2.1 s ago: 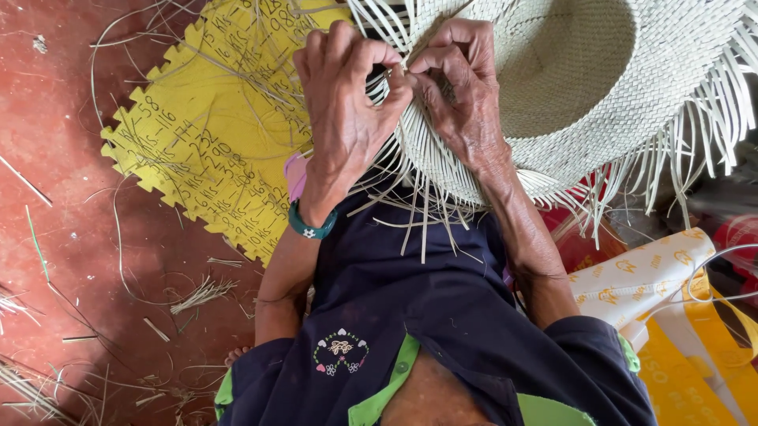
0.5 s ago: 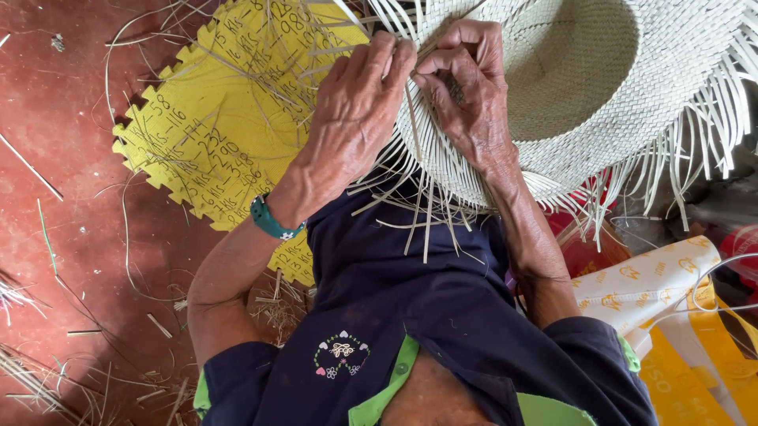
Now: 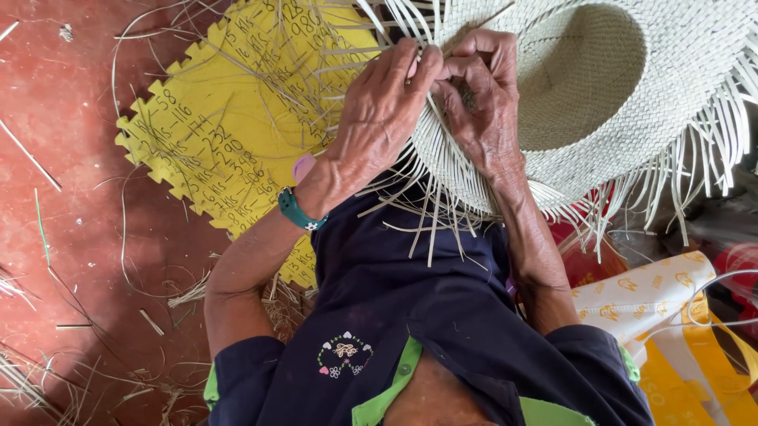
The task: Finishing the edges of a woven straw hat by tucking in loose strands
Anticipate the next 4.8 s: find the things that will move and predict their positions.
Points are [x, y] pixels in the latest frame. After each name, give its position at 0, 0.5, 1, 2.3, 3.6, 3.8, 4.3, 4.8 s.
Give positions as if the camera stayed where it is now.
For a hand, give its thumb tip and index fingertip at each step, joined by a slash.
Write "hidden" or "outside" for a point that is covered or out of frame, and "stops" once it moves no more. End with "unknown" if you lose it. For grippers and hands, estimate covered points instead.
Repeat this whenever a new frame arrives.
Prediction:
left hand: [420, 80]/[432, 47] [412, 69]/[421, 53] [418, 54]/[416, 51] [271, 96]/[262, 94] [365, 27]/[357, 23] [365, 25]/[354, 24] [404, 45]/[395, 41] [429, 69]/outside
right hand: [428, 76]/[435, 75] [431, 78]/[433, 74] [434, 73]/[436, 67] [422, 80]/[430, 81] [419, 88]/[428, 87] [422, 89]/[429, 86] [409, 84]/[414, 61] [411, 76]/[418, 59]

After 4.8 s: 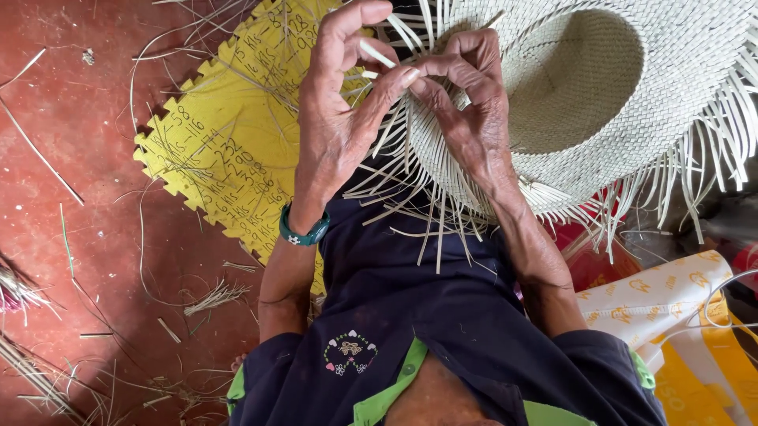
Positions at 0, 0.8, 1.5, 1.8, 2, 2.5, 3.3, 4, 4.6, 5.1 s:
left hand: [422, 76]/[384, 7] [407, 76]/[400, 69] [413, 84]/[411, 73] [422, 77]/[411, 73] [436, 79]/[425, 76] [14, 82]/outside [401, 87]/[391, 90] [401, 97]/[396, 103] [394, 100]/[396, 75] [407, 102]/[401, 98]
right hand: [407, 83]/[412, 66] [408, 82]/[413, 66] [415, 84]/[416, 75] [417, 73]/[421, 68] [432, 61]/[450, 49] [411, 75]/[414, 49] [402, 109]/[407, 84] [419, 98]/[420, 79] [419, 111]/[419, 64] [407, 123]/[424, 82]

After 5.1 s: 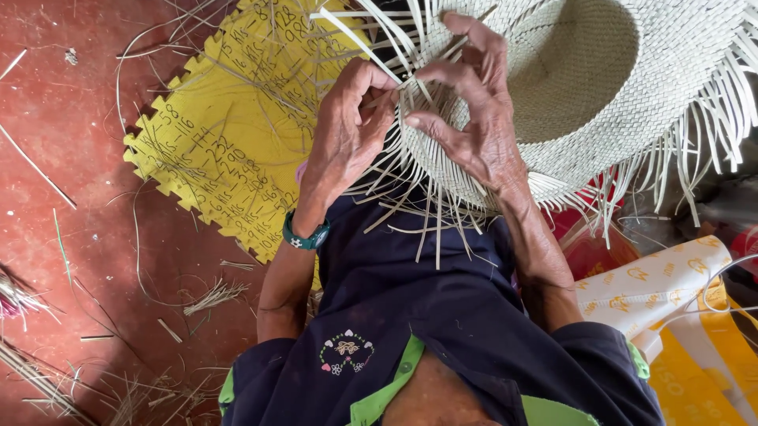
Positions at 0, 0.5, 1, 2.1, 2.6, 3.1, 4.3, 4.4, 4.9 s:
left hand: [397, 98]/[390, 94] [398, 85]/[386, 96] [401, 97]/[396, 101] [408, 86]/[396, 91] [405, 83]/[403, 81] [409, 85]/[409, 78] [416, 91]/[410, 84] [413, 91]/[405, 76] [411, 81]/[412, 84]
right hand: [397, 119]/[413, 77] [438, 109]/[409, 97] [393, 111]/[403, 100] outside [415, 64]/[430, 78] [435, 95]/[413, 87] [397, 69]/[397, 60] [392, 63]/[391, 56] [423, 112]/[412, 107]

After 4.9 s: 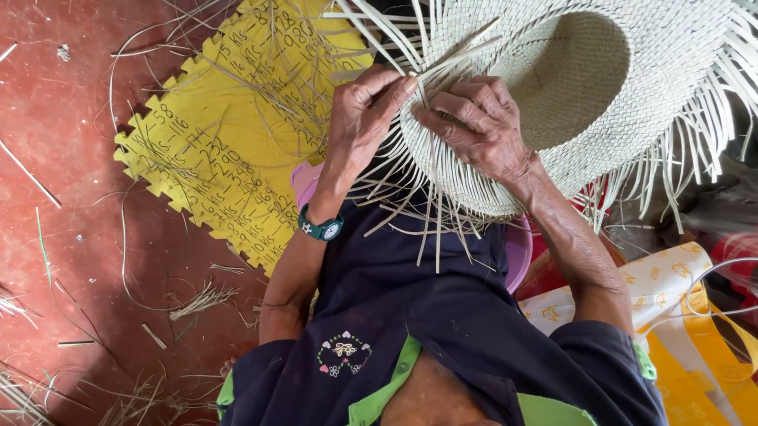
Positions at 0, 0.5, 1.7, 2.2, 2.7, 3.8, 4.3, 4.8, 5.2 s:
left hand: [413, 88]/[413, 90] [413, 93]/[410, 84] [411, 87]/[403, 81] [411, 95]/[407, 91] [418, 103]/[401, 88] [392, 87]/[386, 96] [394, 98]/[390, 95] [398, 100]/[393, 98] [396, 100]/[394, 102]
right hand: [424, 118]/[413, 113] [397, 43]/[375, 30] [408, 68]/[414, 79] [445, 136]/[426, 130] [420, 105]/[405, 70] [411, 134]/[416, 116] [406, 104]/[420, 104] [401, 104]/[413, 89] [414, 87]/[414, 83]

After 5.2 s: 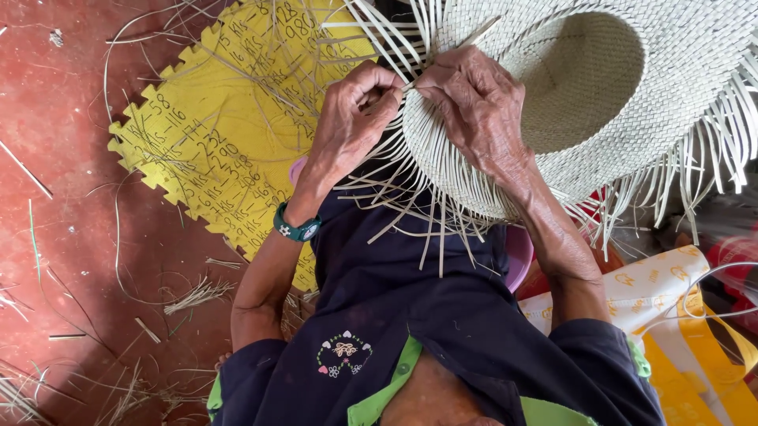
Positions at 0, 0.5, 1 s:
right hand: [421, 83]/[421, 79] [415, 81]/[423, 78] [434, 94]/[418, 70]

